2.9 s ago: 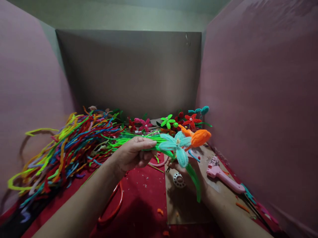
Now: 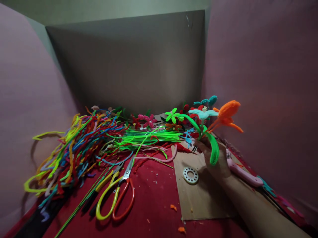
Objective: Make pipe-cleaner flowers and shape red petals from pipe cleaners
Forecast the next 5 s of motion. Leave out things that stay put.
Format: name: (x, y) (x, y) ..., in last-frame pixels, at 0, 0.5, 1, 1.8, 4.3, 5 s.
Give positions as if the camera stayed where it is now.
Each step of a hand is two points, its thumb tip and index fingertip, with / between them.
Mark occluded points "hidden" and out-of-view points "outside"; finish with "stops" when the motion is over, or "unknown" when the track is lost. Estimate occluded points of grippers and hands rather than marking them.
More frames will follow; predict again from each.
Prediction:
orange and light blue pipe-cleaner flower sprig: (211, 122) (224, 120) (220, 118) (201, 129) (160, 101) (162, 109)
right hand: (197, 141)/(197, 140) (203, 138)/(204, 139) (203, 139)/(203, 140) (191, 144)/(190, 148) (183, 154)/(180, 156) (183, 154)/(180, 156)

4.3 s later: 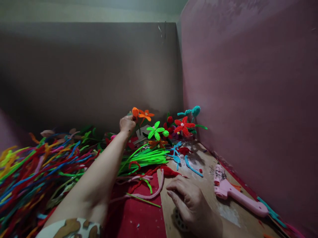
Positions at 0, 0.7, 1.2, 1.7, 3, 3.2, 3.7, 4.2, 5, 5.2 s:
orange and light blue pipe-cleaner flower sprig: (140, 116) (142, 126) stops
left hand: (139, 121)/(137, 119) (141, 129)/(141, 127) (130, 131)/(134, 130) (116, 127)/(112, 137) (132, 205)/(136, 197) (138, 204)/(140, 196) (138, 208)/(142, 205) (132, 223)/(137, 221) (132, 220)/(136, 216) (132, 220)/(135, 215)
right hand: (172, 192)/(167, 196) (171, 191)/(168, 196) (171, 192)/(167, 196) (175, 188)/(179, 196) (177, 187)/(174, 192) (175, 187)/(172, 190) (175, 190)/(172, 192) (176, 190)/(173, 191) (175, 192)/(173, 192) (174, 193)/(172, 193)

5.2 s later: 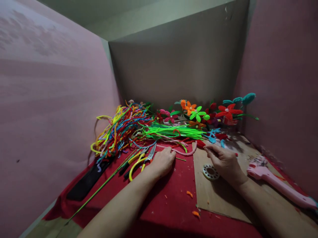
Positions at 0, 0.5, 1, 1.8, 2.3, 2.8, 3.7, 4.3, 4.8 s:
red pipe cleaner: hidden hidden hidden hidden (128, 115) (106, 87) (191, 138) (189, 144) (173, 148)
left hand: (172, 157)/(174, 158) (172, 157)/(174, 157) (171, 157)/(173, 157) (135, 124)/(137, 125) (128, 120)/(129, 121) (111, 86)/(114, 86) (186, 139)/(187, 138) (183, 135)/(184, 137) (159, 125)/(161, 125)
right hand: (207, 150)/(204, 150) (204, 151)/(202, 151) (205, 151)/(203, 150) (206, 149)/(209, 154) (205, 154)/(204, 156) (207, 149)/(207, 152) (202, 132)/(199, 134) (190, 143)/(186, 144) (181, 156)/(179, 160)

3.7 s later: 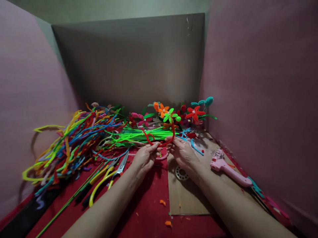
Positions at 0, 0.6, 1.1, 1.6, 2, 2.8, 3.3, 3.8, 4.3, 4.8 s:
red pipe cleaner: (163, 143) (161, 149) (145, 156) (136, 158) (134, 159) (151, 177) stops
red pipe cleaner: hidden hidden hidden hidden hidden hidden hidden hidden (110, 125) (161, 148)
left hand: (158, 145)/(159, 144) (155, 142)/(156, 143) (129, 134)/(129, 133) (113, 132)/(113, 132) (99, 128)/(97, 133) (81, 125)/(81, 128) (111, 147)/(111, 146) (110, 142)/(112, 142) (104, 127)/(108, 127) (156, 154)/(155, 157)
right hand: (171, 138)/(169, 139) (160, 150)/(157, 152) (152, 166)/(150, 171) (146, 178)/(143, 185) (148, 178)/(146, 185) (152, 171)/(155, 178) (156, 165)/(153, 169) (156, 167)/(152, 171) (155, 167)/(151, 171) (166, 144)/(160, 144)

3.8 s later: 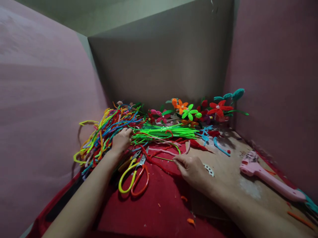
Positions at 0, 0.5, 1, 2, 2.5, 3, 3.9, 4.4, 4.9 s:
red pipe cleaner: hidden (133, 120) (182, 142) (170, 153) (164, 147) (164, 161) (166, 163) stops
red pipe cleaner: hidden hidden hidden hidden hidden hidden hidden (96, 91) (195, 149)
left hand: (132, 135)/(134, 135) (128, 122)/(131, 121) (177, 148)/(175, 152) (156, 155)/(153, 160) (150, 154)/(150, 156) (144, 155)/(150, 156) unknown
right hand: (176, 162)/(172, 165) (175, 162)/(171, 166) (187, 139)/(180, 139) (193, 139)/(192, 140) (182, 153)/(177, 154) (185, 164)/(178, 164) (186, 158)/(179, 161) (186, 158)/(177, 160) (195, 138)/(185, 136)

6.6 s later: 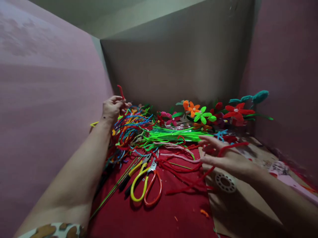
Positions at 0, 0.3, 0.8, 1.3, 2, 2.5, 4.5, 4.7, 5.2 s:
scissors with yellow and red handles: (149, 180) (149, 180) (149, 180) (149, 180) (149, 180) (149, 180) (176, 192) (175, 186) (177, 183)
red pipe cleaner: (208, 171) (203, 139) (194, 139) stops
red pipe cleaner: (124, 101) (131, 112) (146, 126) (185, 110) (208, 146) (234, 151) (238, 152) (247, 155) (249, 162)
left hand: (127, 102)/(126, 102) (134, 115)/(135, 113) (144, 129)/(146, 130) (133, 134)/(132, 136) (193, 157)/(191, 157) (200, 162)/(199, 161) (175, 201)/(180, 187) (168, 196)/(170, 175) (167, 193)/(170, 172)
right hand: (204, 165)/(197, 145) (205, 149)/(200, 132) (144, 126)/(142, 131) (205, 103)/(203, 109) (227, 138)/(227, 141) (202, 156)/(201, 162) (207, 162)/(207, 162) (209, 159)/(208, 161) (209, 165)/(210, 168)

